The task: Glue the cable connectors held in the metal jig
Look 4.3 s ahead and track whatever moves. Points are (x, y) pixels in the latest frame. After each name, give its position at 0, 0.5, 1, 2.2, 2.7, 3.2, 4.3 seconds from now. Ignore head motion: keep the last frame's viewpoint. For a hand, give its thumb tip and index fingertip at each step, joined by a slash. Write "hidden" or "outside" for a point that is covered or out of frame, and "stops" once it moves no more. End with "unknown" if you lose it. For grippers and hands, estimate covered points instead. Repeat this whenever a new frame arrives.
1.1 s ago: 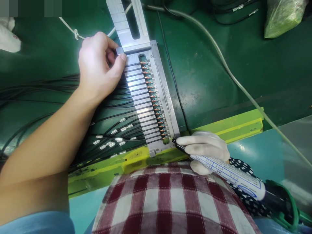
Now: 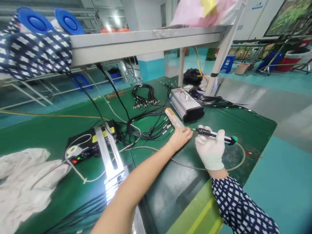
glue dispensing syringe with green cap: (215, 136) (208, 142) (208, 141) (150, 177) (153, 179) hidden (18, 195)
tape-wrapped tube holder: (175, 121) (162, 122) (163, 117) outside outside hidden (32, 200)
slotted hinged metal jig lid: (109, 150) (109, 150) (109, 150) (109, 150) (109, 150) (109, 150) (116, 192)
left hand: (187, 137)/(190, 132) (155, 139)/(156, 131) (160, 132)/(163, 127) outside outside (91, 226)/(90, 202) (95, 211)/(92, 194)
right hand: (224, 128)/(208, 129) (213, 131)/(199, 135) (214, 132)/(202, 135) (131, 198)/(118, 191) (147, 185)/(134, 172) unknown

